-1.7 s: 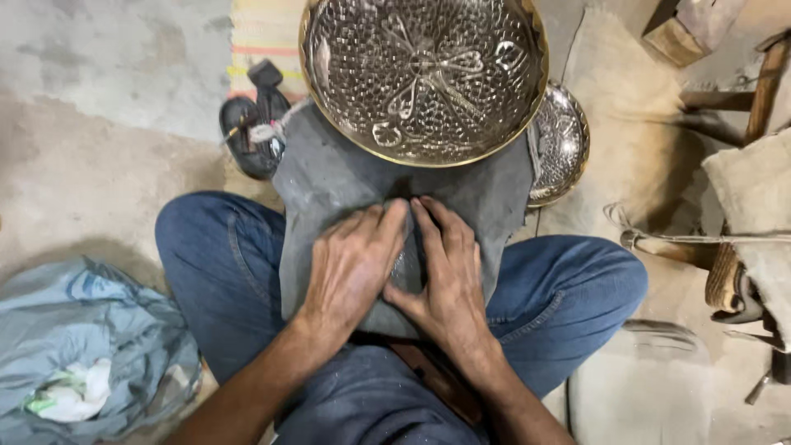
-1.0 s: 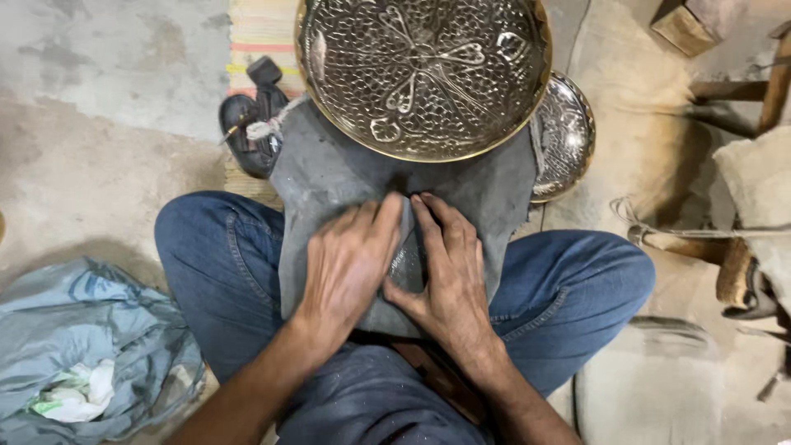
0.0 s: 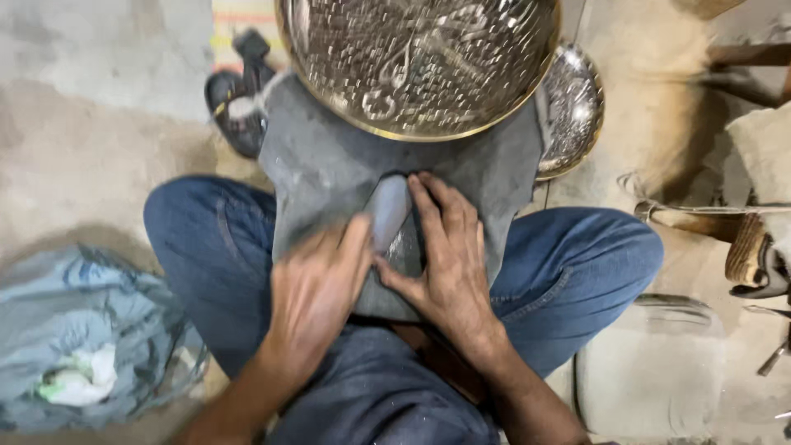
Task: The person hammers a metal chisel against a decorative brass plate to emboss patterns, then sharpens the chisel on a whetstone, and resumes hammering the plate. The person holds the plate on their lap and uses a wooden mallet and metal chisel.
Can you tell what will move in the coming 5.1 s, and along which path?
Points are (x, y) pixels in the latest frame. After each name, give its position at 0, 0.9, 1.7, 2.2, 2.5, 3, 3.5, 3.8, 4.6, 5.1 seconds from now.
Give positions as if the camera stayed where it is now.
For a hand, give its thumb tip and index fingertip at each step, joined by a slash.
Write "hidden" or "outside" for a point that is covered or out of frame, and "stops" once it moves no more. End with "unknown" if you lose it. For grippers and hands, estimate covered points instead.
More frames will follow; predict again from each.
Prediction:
large engraved brass plate: (418, 27) (418, 27) (418, 27) (418, 27) (414, 11) (432, 57) (445, 89) (424, 141) (421, 154) (421, 152)
small metal chisel: hidden hidden (384, 190) (169, 177) (183, 155) (210, 113) (246, 159) (261, 222) (249, 219) (257, 243)
gray whetstone: (388, 214) (393, 211) (394, 208) (205, 161) (253, 176) (249, 175) (246, 174) stops
left hand: (371, 233)/(366, 220) (377, 227)/(371, 221) (398, 207)/(371, 176) (244, 184)/(184, 168) (268, 189)/(240, 165) (248, 94)/(238, 83) (279, 149)/(272, 152) (290, 215)/(283, 218) (251, 233)/(254, 213) (274, 229)/(256, 212)
right hand: (382, 261)/(417, 179) (382, 268)/(418, 181) (386, 270)/(426, 175) (450, 183)/(548, 109) (523, 7)/outside (568, 88)/(600, 49) (580, 148)/(611, 113) (546, 187)/(576, 150) (535, 206)/(572, 176) (532, 209)/(575, 177)

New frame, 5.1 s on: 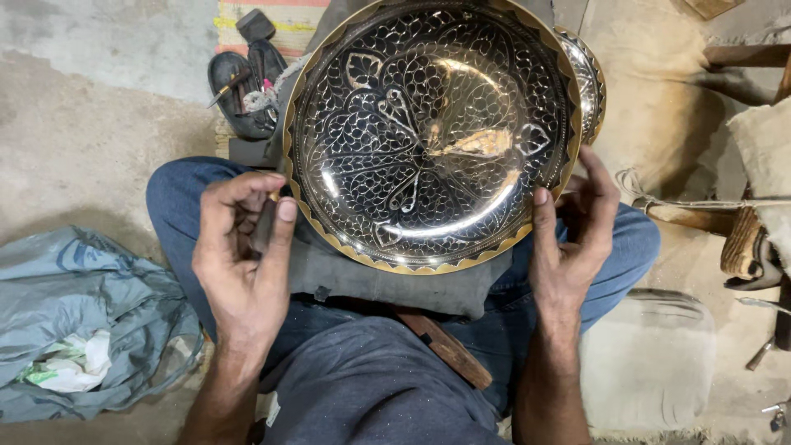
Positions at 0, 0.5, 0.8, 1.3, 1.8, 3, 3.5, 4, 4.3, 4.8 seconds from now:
large engraved brass plate: (433, 133) (433, 141) (438, 142) (434, 141) (436, 140) (433, 144) (433, 144) (435, 141) (427, 150) (428, 151)
small metal chisel: (266, 219) (244, 198) (209, 191) (246, 144) (250, 141) (347, 152) (356, 150) (285, 123) (251, 190) (399, 153)
left hand: (284, 206)/(266, 188) (268, 202)/(253, 187) (227, 178)/(235, 168) (284, 126)/(278, 123) (285, 129)/(278, 129) (374, 167)/(349, 142) (367, 157)/(347, 130) (295, 132)/(284, 103) (274, 188)/(260, 180) (411, 176)/(395, 150)
right hand: (539, 195)/(584, 164) (561, 123)/(583, 82) (529, 197)/(566, 182) (529, 220)/(541, 210) (529, 221)/(543, 211) (406, 338)/(416, 315) (406, 342)/(412, 310) (558, 204)/(556, 210) (576, 161)/(582, 151) (442, 332)/(446, 319)

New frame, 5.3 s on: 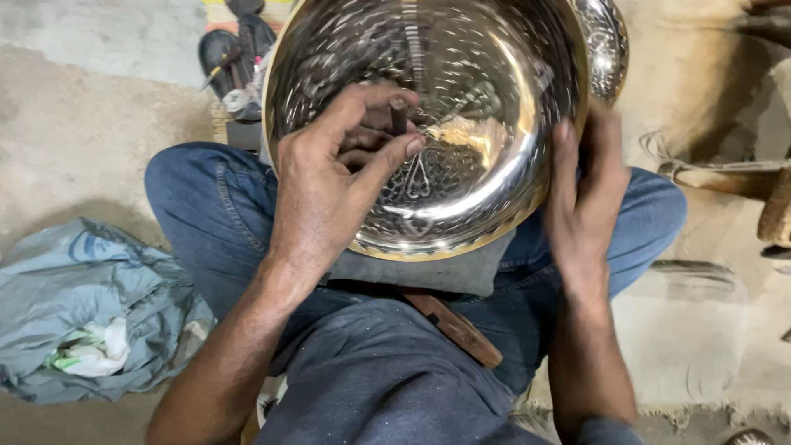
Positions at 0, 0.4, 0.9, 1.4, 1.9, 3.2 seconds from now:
small metal chisel: (398, 117) (438, 126) (455, 136) (459, 140) (466, 142) (466, 142)
wooden mallet stick: (455, 329) (455, 329) (394, 325) (574, 165) (554, 161) (541, 172)
left hand: (413, 144)/(407, 105) (441, 156)/(450, 121) (449, 165)/(463, 128) (448, 167)/(467, 132) (451, 168)/(471, 130) (461, 162)/(485, 124)
right hand: (560, 130)/(566, 107) (444, 322)/(455, 296) (445, 350)/(431, 309) (554, 231)/(608, 175) (572, 217)/(611, 172) (575, 224)/(603, 193)

